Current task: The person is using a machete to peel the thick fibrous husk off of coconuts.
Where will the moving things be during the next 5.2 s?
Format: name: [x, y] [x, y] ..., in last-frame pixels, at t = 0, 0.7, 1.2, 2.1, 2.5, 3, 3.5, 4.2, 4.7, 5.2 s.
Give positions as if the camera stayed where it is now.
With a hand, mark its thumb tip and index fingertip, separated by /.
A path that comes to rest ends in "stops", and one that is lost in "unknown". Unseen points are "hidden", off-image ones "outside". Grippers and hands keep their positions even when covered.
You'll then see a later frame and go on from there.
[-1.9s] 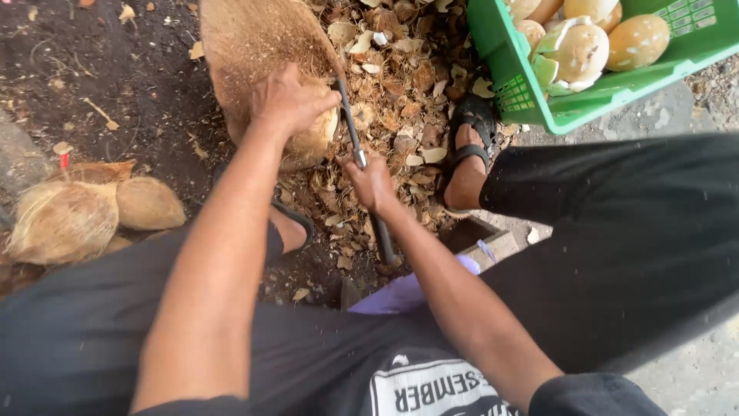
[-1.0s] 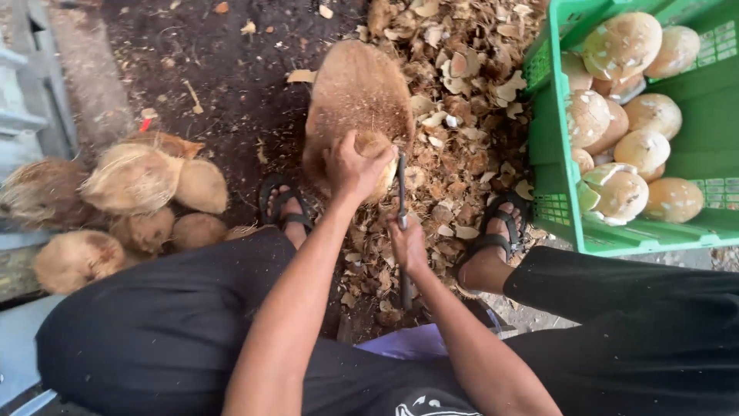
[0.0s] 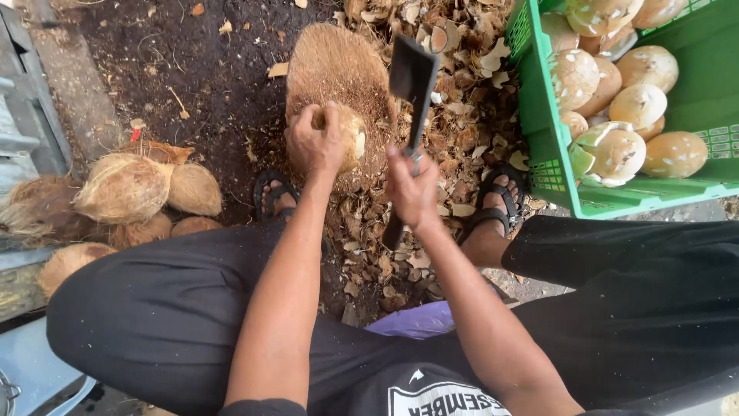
dark machete with long handle: [415, 144] [447, 133] [386, 172] [407, 158] [408, 151] [402, 162] [415, 140] [396, 176] [399, 173] [411, 167]
partly peeled coconut: [334, 138] [335, 137] [331, 136] [345, 134] [343, 132] [345, 132] [344, 133] [346, 133] [338, 148] [353, 142]
left hand: [329, 104]/[326, 114] [336, 108]/[324, 112] [332, 110]/[320, 112] [343, 107]/[331, 106] [340, 101]/[337, 113] [342, 100]/[338, 111] [340, 102]/[338, 113] [341, 100]/[339, 114] [364, 123]/[333, 117] [359, 106]/[348, 123]
right hand: [387, 150]/[389, 176] [404, 139]/[395, 179] [378, 165]/[379, 190] [391, 157]/[394, 168] [393, 155]/[392, 170] [385, 157]/[384, 177] [395, 142]/[392, 166] [373, 179]/[377, 193] [387, 171]/[388, 174] [390, 164]/[401, 179]

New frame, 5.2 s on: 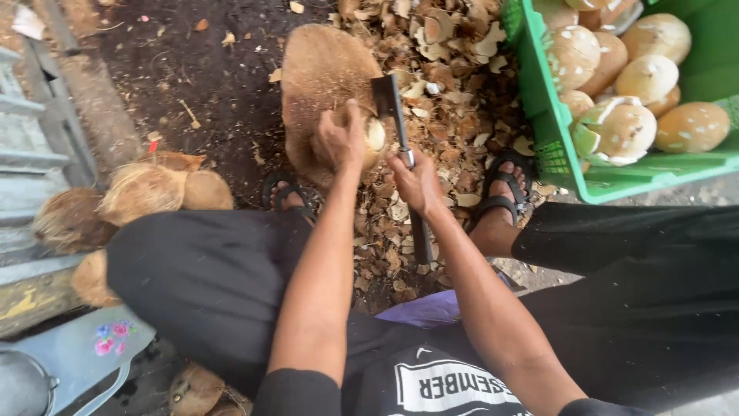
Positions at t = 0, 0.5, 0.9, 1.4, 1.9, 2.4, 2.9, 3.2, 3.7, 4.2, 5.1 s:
dark machete with long handle: [408, 157] [413, 159] [432, 129] [452, 118] [408, 155] [410, 175] [413, 149] [422, 143] [443, 116] [418, 135] [402, 171]
left hand: [355, 102]/[346, 120] [354, 101]/[349, 115] [345, 107]/[348, 117] [345, 112]/[344, 116] [346, 113]/[346, 114] [346, 112]/[343, 114] [363, 114]/[340, 107] [350, 103]/[344, 115] [350, 102]/[345, 113] [347, 107]/[343, 114] [354, 119]/[333, 115]
right hand: [386, 156]/[399, 171] [390, 158]/[404, 173] [408, 138]/[406, 153] [418, 123]/[412, 149] [397, 152]/[400, 172] [389, 168]/[398, 183] [398, 147]/[398, 159] [405, 140]/[404, 158] [413, 121]/[406, 152] [395, 142]/[396, 160] [387, 167]/[389, 182]

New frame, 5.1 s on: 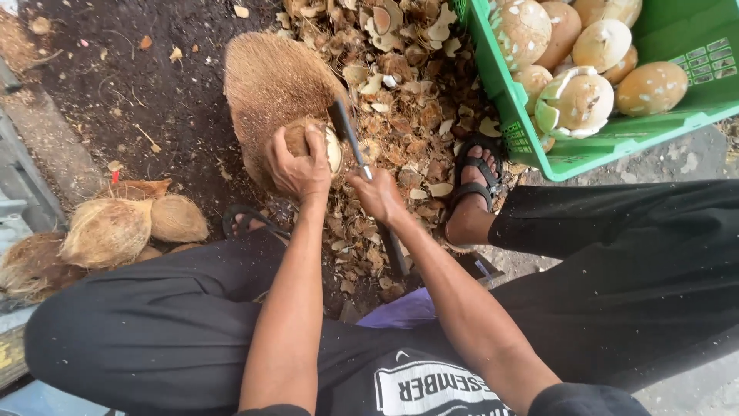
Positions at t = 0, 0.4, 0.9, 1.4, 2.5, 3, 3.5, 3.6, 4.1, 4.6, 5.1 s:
dark machete with long handle: [366, 174] [366, 176] [359, 197] [361, 180] [384, 166] [381, 140] [384, 130] [362, 169] [377, 169] [368, 172] [371, 155]
left hand: [308, 129]/[287, 128] [310, 129]/[288, 128] [308, 131]/[281, 134] [316, 123]/[284, 130] [311, 121]/[293, 125] [308, 110]/[302, 123] [305, 111]/[298, 122] [306, 111]/[298, 122] [320, 127]/[299, 126] [312, 119]/[296, 123] [310, 120]/[295, 122]
right hand: [350, 172]/[354, 187] [344, 183]/[354, 197] [340, 193]/[348, 204] [350, 178]/[350, 189] [367, 162]/[370, 172] [359, 143]/[361, 163] [356, 138]/[360, 163] [349, 162]/[353, 183] [356, 166]/[366, 174] [348, 169]/[353, 185] [351, 164]/[357, 181]

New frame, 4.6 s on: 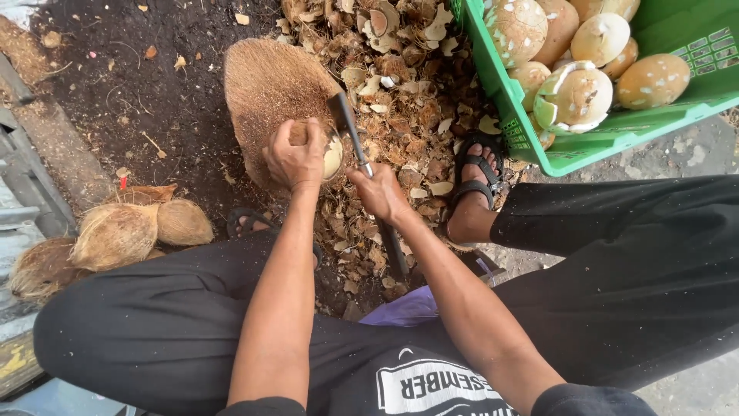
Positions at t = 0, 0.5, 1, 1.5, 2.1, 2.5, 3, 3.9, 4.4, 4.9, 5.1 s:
dark machete with long handle: [367, 171] [371, 155] [368, 170] [368, 156] [375, 142] [371, 147] [369, 147] [373, 149] [369, 156] [373, 165] [368, 173]
left hand: [312, 120]/[297, 124] [310, 120]/[296, 124] [317, 119]/[295, 123] [290, 127]/[276, 131] [306, 128]/[291, 128] [304, 129]/[291, 129] [301, 127]/[290, 127] [298, 127]/[288, 134] [302, 132]/[291, 136] [306, 120]/[275, 123] [299, 128]/[284, 125]
right hand: [348, 169]/[353, 184] [351, 163]/[357, 181] [347, 171]/[355, 184] [349, 155]/[356, 165] [351, 148]/[356, 170] [345, 157]/[352, 177] [345, 162]/[357, 183] [352, 150]/[358, 171] [351, 165]/[357, 182] [353, 164]/[355, 163] [345, 172]/[353, 180]

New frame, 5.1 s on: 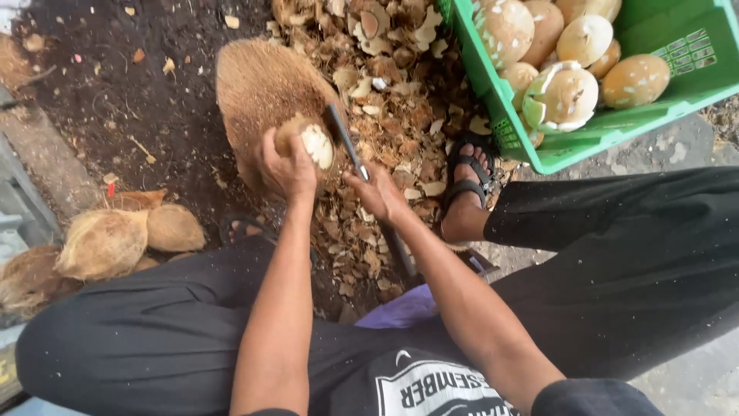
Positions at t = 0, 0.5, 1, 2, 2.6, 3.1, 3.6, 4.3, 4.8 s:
dark machete with long handle: [363, 173] [355, 167] [374, 165] [381, 131] [357, 164] [364, 136] [374, 138] [363, 165] [360, 166]
left hand: [292, 129]/[278, 126] [301, 131]/[291, 130] [303, 133]/[293, 127] [292, 110]/[290, 118] [291, 107]/[292, 120] [297, 113]/[292, 122] [289, 110]/[292, 121] [314, 124]/[283, 117] [291, 114]/[286, 121]
right hand: [340, 173]/[348, 181] [343, 172]/[348, 184] [353, 163]/[364, 179] [357, 135]/[360, 159] [337, 162]/[346, 180] [339, 144]/[344, 165] [348, 138]/[353, 160] [347, 166]/[354, 173] [343, 169]/[351, 185]

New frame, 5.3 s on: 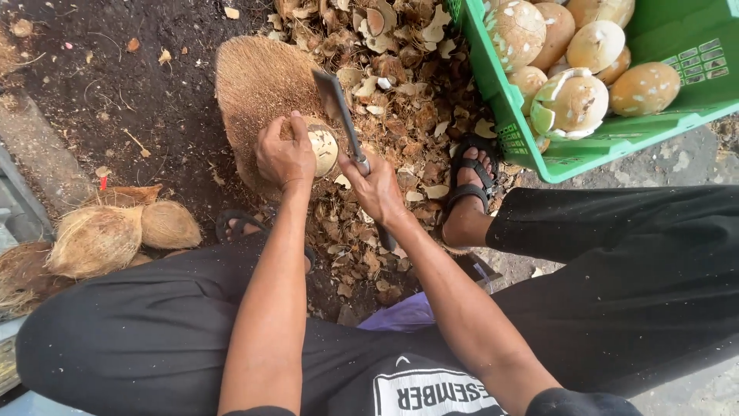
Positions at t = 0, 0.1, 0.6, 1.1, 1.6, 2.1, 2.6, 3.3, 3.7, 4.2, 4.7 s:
dark machete with long handle: [361, 162] [366, 143] [374, 137] [366, 167] [381, 152] [377, 137] [381, 146] [374, 176] [375, 156] [379, 130] [378, 147]
left hand: [294, 112]/[290, 118] [295, 111]/[291, 118] [293, 107]/[290, 116] [291, 115]/[293, 123] [299, 116]/[287, 123] [295, 114]/[286, 119] [301, 116]/[288, 122] [321, 123]/[281, 118] [293, 108]/[289, 122] stops
right hand: [343, 159]/[353, 179] [345, 149]/[351, 172] [349, 155]/[354, 175] [349, 168]/[355, 186] [363, 152]/[370, 169] [354, 145]/[358, 170] [354, 161]/[355, 179] [359, 180]/[363, 190] [354, 156]/[364, 174] [358, 144]/[362, 167] [351, 148]/[358, 174]

